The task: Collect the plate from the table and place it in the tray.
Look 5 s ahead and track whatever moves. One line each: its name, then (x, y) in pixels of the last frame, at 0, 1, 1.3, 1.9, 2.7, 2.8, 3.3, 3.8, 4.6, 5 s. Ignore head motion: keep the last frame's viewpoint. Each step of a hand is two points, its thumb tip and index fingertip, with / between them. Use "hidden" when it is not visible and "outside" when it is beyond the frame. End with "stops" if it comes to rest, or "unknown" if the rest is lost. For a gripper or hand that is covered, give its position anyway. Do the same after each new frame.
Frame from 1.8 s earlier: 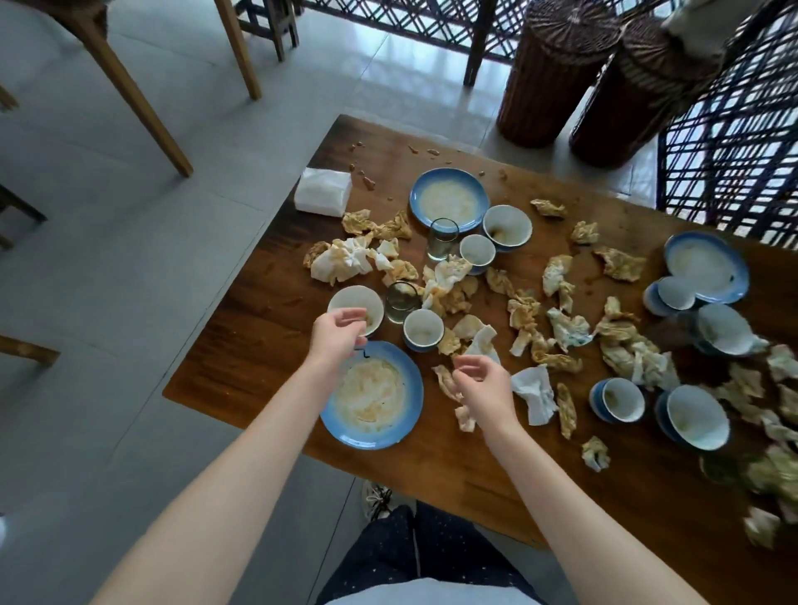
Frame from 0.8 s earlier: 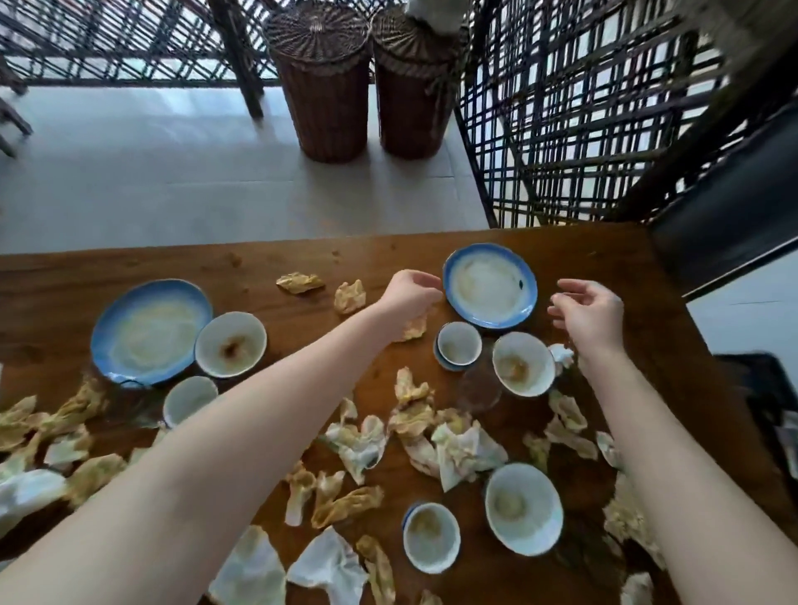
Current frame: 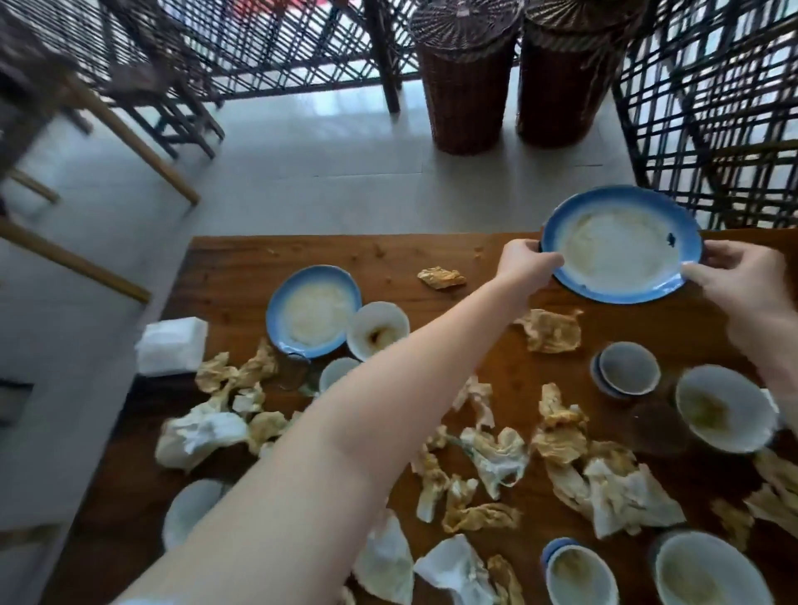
blue-rimmed plate with black spot: (621, 244) (298, 307) (303, 310) (274, 270) outside hidden hidden hidden outside outside
left hand: (556, 265)/(550, 256) (258, 322)/(257, 323) (265, 322)/(257, 325) (212, 270)/(220, 265) outside outside unknown
right hand: (671, 265)/(693, 243) (335, 312)/(353, 301) (344, 311)/(359, 305) (318, 272)/(337, 267) outside unknown

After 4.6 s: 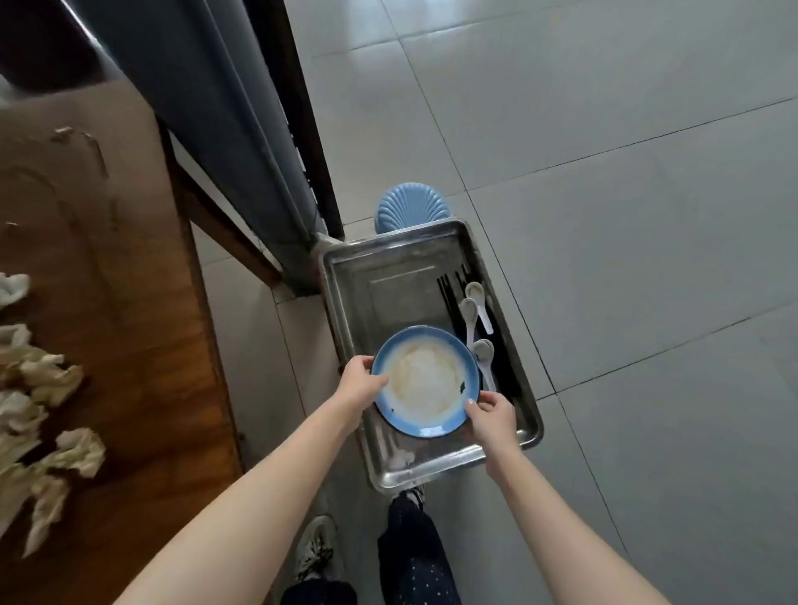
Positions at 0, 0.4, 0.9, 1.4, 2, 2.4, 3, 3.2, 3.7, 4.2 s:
blue-rimmed plate with black spot: (425, 380) (421, 361) (421, 351) (427, 335) stops
left hand: (386, 376)/(374, 362) (393, 360)/(378, 345) (396, 366)/(371, 343) (272, 418)/(265, 382) outside unknown
right hand: (467, 403)/(472, 396) (455, 368)/(458, 362) (448, 370)/(458, 357) (404, 392)/(398, 366) outside outside outside outside outside outside

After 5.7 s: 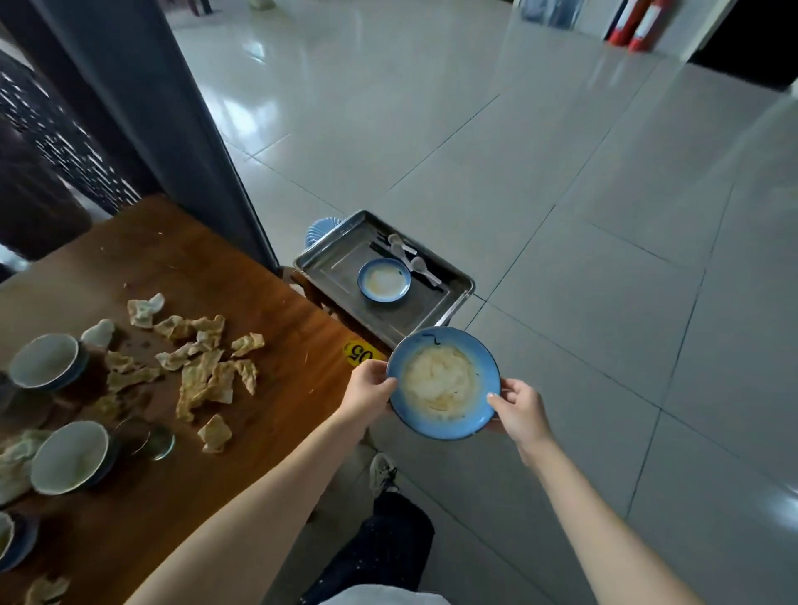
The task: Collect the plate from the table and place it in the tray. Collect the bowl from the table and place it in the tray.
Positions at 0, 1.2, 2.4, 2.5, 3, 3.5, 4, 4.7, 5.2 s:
blue-rimmed plate with black squiggle: (443, 383) (389, 269) stops
blue and white bowl: (71, 458) (71, 458) (71, 458) (71, 458) (71, 458) (71, 458) (71, 458) (60, 439) (19, 340)
blue and white bowl: (47, 363) (47, 363) (47, 363) (47, 363) (47, 363) (47, 363) (47, 363) (47, 363) (64, 364)
left hand: (392, 376)/(390, 366) (366, 284)/(358, 286) (363, 272)/(351, 273) (356, 268)/(346, 267) (248, 342)/(238, 337) (142, 558)/(127, 556) (76, 545)/(68, 537) (54, 459)/(29, 472) (22, 360)/(0, 370)
right hand: (489, 397)/(489, 386) (414, 263)/(411, 258) (397, 245)/(395, 240) (392, 237)/(388, 232) (322, 293)/(311, 287) (215, 399)/(196, 392) (154, 392)/(135, 389) (79, 418)/(78, 407) (39, 330)/(38, 313)

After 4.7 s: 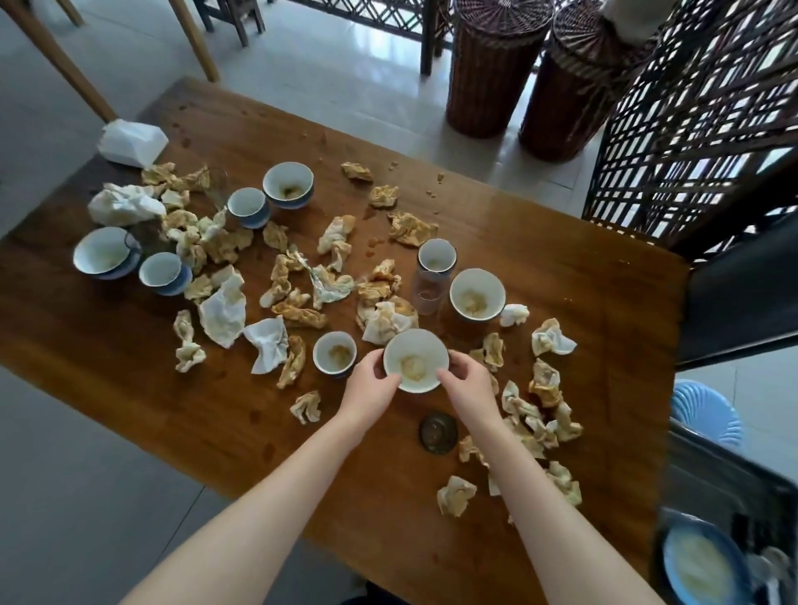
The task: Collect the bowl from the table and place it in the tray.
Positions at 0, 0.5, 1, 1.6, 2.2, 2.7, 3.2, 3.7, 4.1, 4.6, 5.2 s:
blue and white bowl: (415, 361) (490, 285) (480, 290) (487, 292) (548, 495) outside outside (739, 501) (695, 484) (712, 492) (712, 492)
blue and white bowl: (476, 294) (477, 306) (477, 317) (484, 322) (528, 521) outside outside hidden hidden hidden hidden
left hand: (399, 370)/(384, 346) (476, 301)/(459, 280) (460, 318)/(455, 292) (464, 304)/(460, 292) (513, 512)/(507, 455) outside outside (718, 496)/(707, 476) (683, 484)/(670, 462) (717, 490)/(697, 460) (630, 520)/(625, 479)
right hand: (436, 366)/(442, 349) (506, 291)/(518, 273) (505, 285)/(508, 279) (514, 292)/(521, 290) (580, 535)/(593, 494) outside outside (757, 525)/(765, 510) (705, 505)/(710, 486) (760, 532)/(767, 510) (697, 565)/(703, 520)

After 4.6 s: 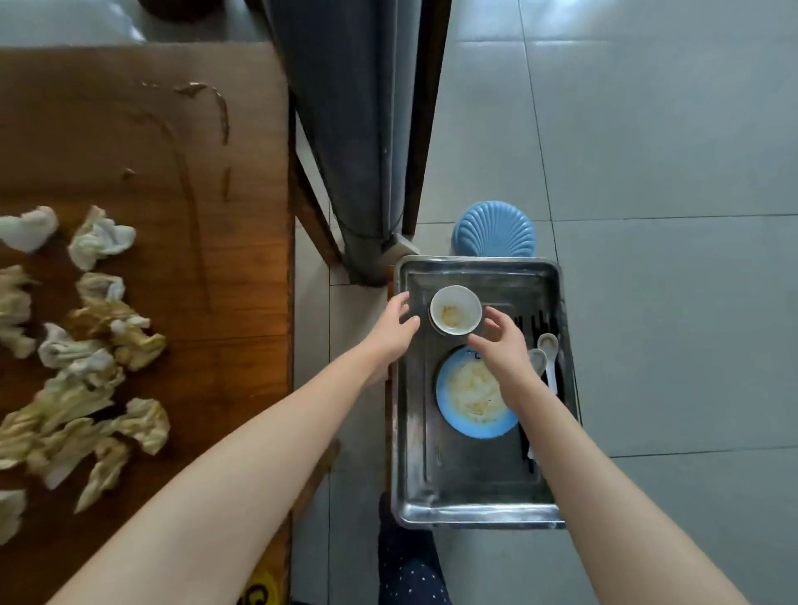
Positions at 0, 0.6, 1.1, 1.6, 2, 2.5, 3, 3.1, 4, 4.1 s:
left hand: (417, 317)/(405, 292) outside outside outside outside outside outside outside outside outside
right hand: (470, 338)/(482, 309) (43, 519)/(53, 440) outside outside outside outside outside outside outside outside

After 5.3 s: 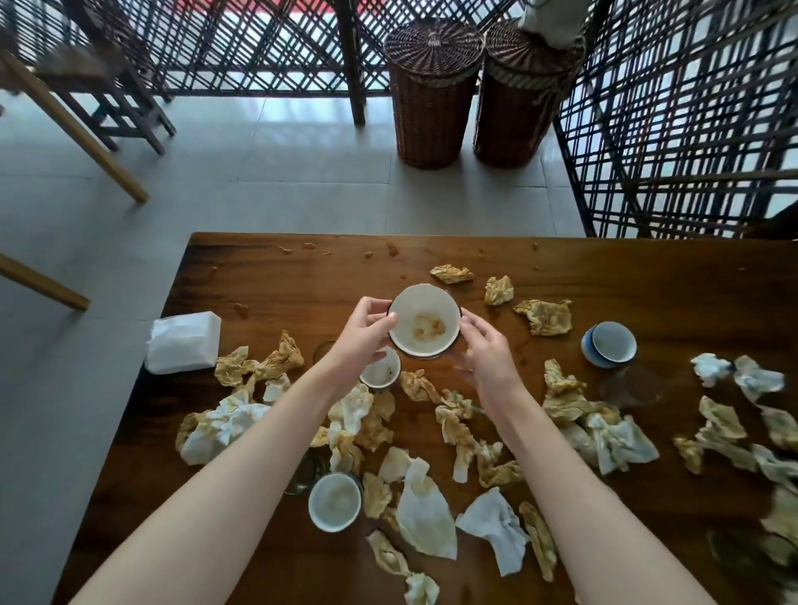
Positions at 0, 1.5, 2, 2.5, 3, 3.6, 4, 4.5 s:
blue and white bowl with food bits: (424, 321) outside outside outside outside outside outside outside
left hand: (396, 310)/(396, 307) outside outside outside outside outside outside outside
right hand: (459, 316)/(452, 307) outside outside outside outside outside outside outside

